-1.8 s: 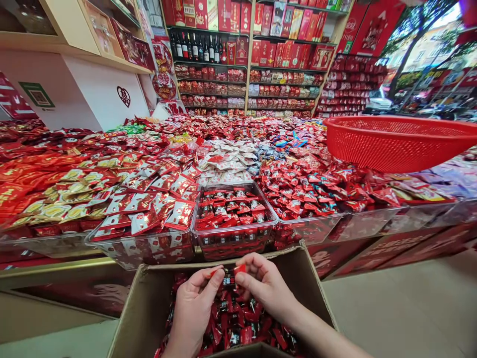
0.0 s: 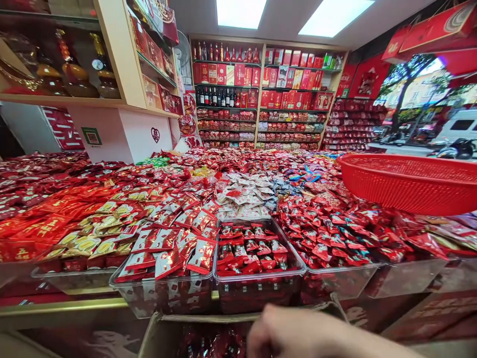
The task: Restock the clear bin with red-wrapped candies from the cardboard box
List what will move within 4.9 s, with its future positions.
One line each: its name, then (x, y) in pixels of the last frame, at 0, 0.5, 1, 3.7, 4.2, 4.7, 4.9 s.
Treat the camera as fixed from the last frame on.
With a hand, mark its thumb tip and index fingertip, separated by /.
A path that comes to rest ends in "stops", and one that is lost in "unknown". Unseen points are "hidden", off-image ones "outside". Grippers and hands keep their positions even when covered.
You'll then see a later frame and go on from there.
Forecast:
red-wrapped candy: hidden hidden hidden hidden hidden (242, 344) (259, 332)

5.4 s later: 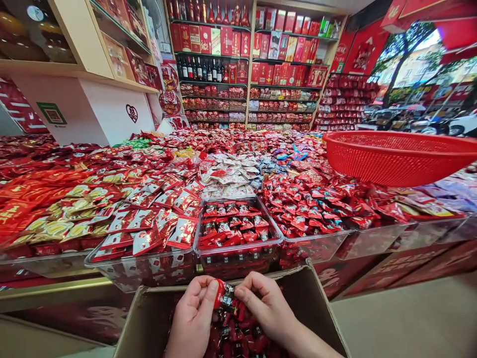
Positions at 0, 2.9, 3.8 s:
red-wrapped candy: hidden (218, 318) (228, 301)
left hand: (218, 283)/(218, 287) (220, 311)/(223, 311) (226, 298)/(223, 282)
right hand: (240, 288)/(242, 296) (221, 341)/(224, 333) (238, 316)/(228, 280)

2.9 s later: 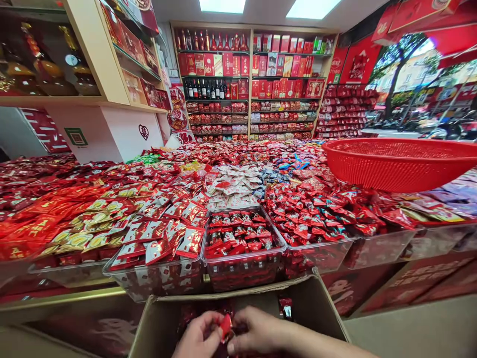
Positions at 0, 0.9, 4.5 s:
red-wrapped candy: (226, 327) (234, 306) hidden
left hand: (227, 319)/(231, 321) (232, 303)/(229, 289) (226, 329)/(231, 322)
right hand: (229, 351)/(232, 343) (245, 322)/(234, 286) (225, 329)/(234, 326)

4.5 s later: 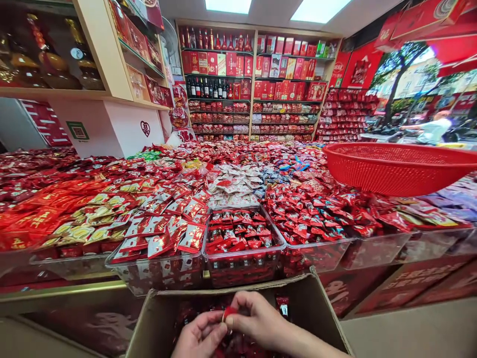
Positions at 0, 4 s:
left hand: (226, 320)/(230, 315) (246, 329)/(249, 332)
right hand: (225, 321)/(233, 319) (231, 314)/(232, 300)

